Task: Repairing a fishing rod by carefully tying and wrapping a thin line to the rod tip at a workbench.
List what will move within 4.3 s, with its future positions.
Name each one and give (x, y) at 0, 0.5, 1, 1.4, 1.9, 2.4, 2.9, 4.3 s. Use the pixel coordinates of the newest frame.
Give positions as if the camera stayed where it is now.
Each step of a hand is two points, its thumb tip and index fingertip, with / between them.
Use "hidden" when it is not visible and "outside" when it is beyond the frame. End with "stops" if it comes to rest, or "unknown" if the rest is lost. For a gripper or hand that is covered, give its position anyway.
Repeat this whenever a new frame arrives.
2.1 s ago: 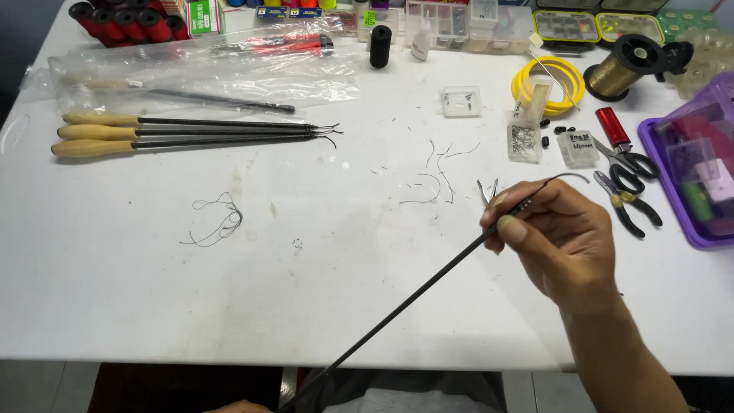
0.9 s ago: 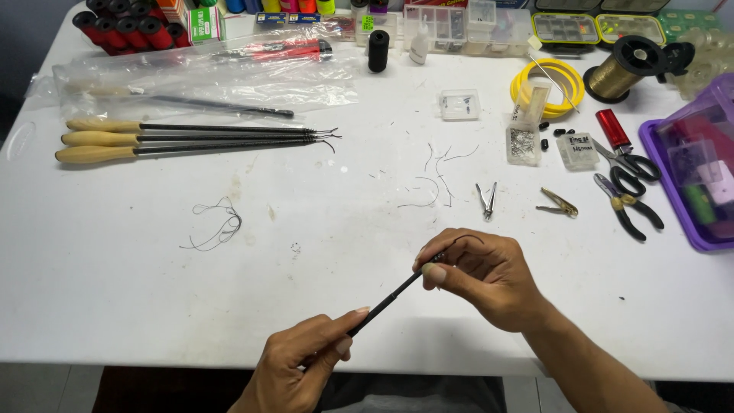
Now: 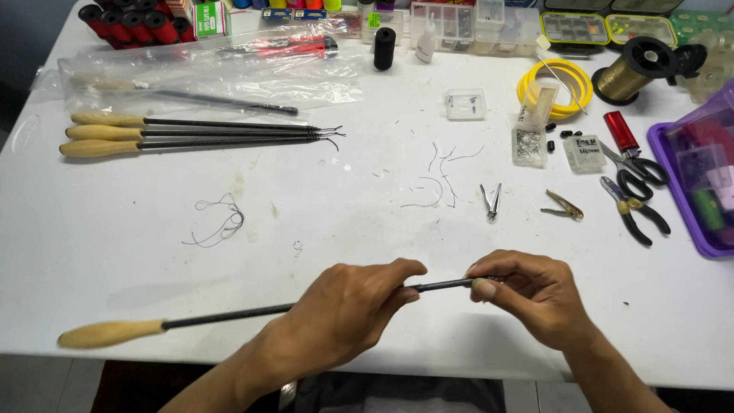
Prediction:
black telescopic fishing rod with wooden handle: (281, 309) (347, 259) (350, 253) (354, 252) (355, 252) (353, 248) (348, 244) (348, 244)
left hand: (412, 295)/(417, 274) (449, 260)/(439, 263) (437, 257)/(440, 251) (440, 250)/(427, 254) (437, 247)/(424, 258) (445, 255)/(426, 250) (326, 241)/(316, 226) (314, 98)/(319, 90)
right hand: (480, 287)/(471, 278) (505, 272)/(500, 258) (495, 255)/(490, 248) (487, 259)/(482, 247) (488, 259)/(485, 243) (482, 242)/(478, 222) (305, 186)/(303, 179) (324, 43)/(333, 46)

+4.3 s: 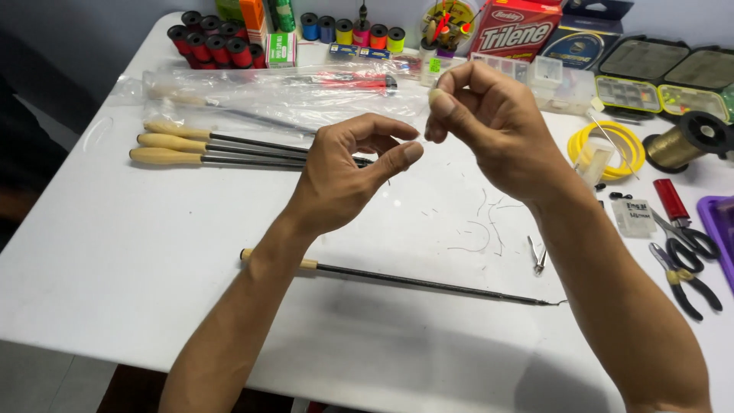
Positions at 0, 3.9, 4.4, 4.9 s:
long thin black thread: hidden (234, 251) (486, 341) (648, 396)
right hand: (436, 100)/(440, 102) (661, 324)/(647, 334) unknown

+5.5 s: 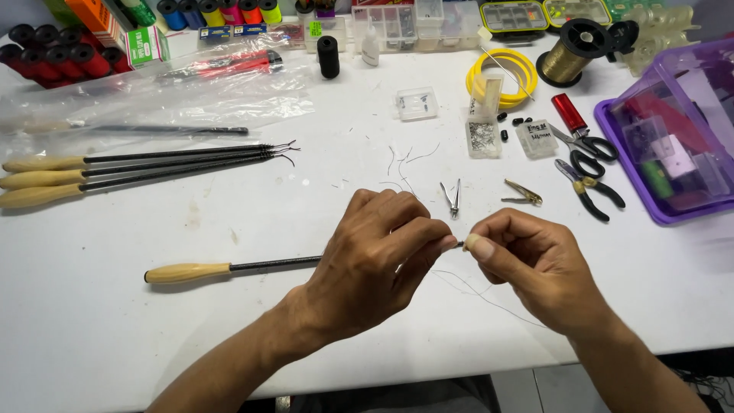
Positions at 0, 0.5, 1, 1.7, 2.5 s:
black telescopic fishing rod with wooden handle: (310, 262) (310, 262) (303, 260) (301, 274) (301, 300)
long thin black thread: (476, 294) (475, 293) (477, 298) (472, 290) (459, 290)
left hand: (453, 239)/(438, 244) (393, 223)/(387, 230) (351, 250)/(376, 251) (361, 251)/(371, 248) (359, 274)/(364, 265)
right hand: (475, 244)/(471, 255) (533, 235)/(525, 234) (538, 242)/(529, 239) (461, 237)/(451, 219) (452, 241)/(446, 232)

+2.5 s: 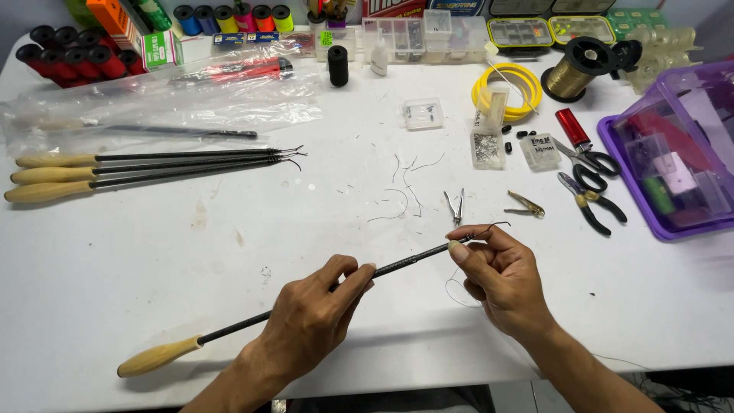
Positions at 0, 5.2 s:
black telescopic fishing rod with wooden handle: (310, 301) (373, 345)
right hand: (456, 249)/(449, 240) (470, 272)/(448, 267)

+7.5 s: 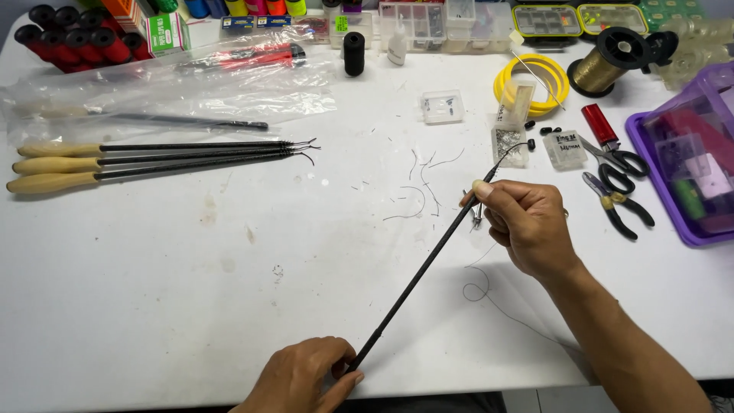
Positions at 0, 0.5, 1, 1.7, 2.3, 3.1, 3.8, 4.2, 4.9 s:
black telescopic fishing rod with wooden handle: (384, 325) (391, 317) (392, 316) (390, 283) (349, 293) (366, 300) (397, 257) (409, 260) (404, 269)
long thin black thread: (483, 294) (484, 293) (480, 292) (478, 291) (481, 297) (482, 310) (473, 306) (472, 296) (454, 294)
left hand: (355, 378)/(346, 369) (390, 305)/(385, 295) (475, 210)/(462, 228) (390, 300)/(392, 298) (458, 123)/(447, 138) (471, 129)/(468, 142) (406, 257)/(407, 257) (416, 263)/(416, 267) (413, 265)/(414, 268)
right hand: (480, 186)/(465, 206) (486, 181)/(471, 203) (477, 190)/(473, 224) (467, 243)/(435, 231) (336, 392)/(328, 358) outside (498, 238)/(491, 224) (488, 231)/(489, 232) (440, 248)/(441, 251)

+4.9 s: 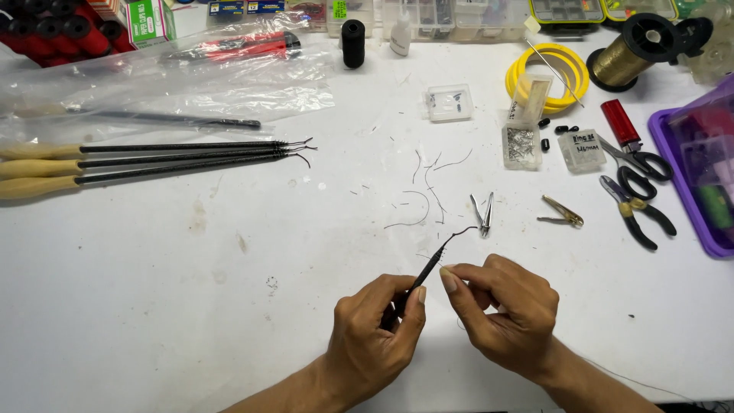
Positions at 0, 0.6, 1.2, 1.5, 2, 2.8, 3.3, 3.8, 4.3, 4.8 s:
black telescopic fishing rod with wooden handle: (408, 295) (406, 302) (401, 309) (400, 309) (406, 304) (414, 290) (427, 296) (445, 278) (435, 289) (433, 289)
long thin black thread: (463, 326) (596, 366) (592, 363) (590, 362) (591, 364) (464, 320) stops
left hand: (418, 291)/(419, 293) (421, 296)/(419, 284) (416, 299)/(417, 277) (419, 300)/(411, 269) (415, 297)/(419, 266) (411, 296)/(428, 274) (422, 304)/(438, 283) (441, 287)/(438, 287) (430, 281)/(433, 283) (423, 280)/(427, 280)
right hand: (448, 274)/(450, 276) (445, 282)/(451, 281) (441, 285)/(444, 287) (442, 285)/(445, 290) (438, 288)/(446, 283) (454, 283)/(429, 260) (448, 285)/(441, 273) (450, 283)/(442, 271) (466, 280)/(459, 265) (472, 293)/(464, 274)

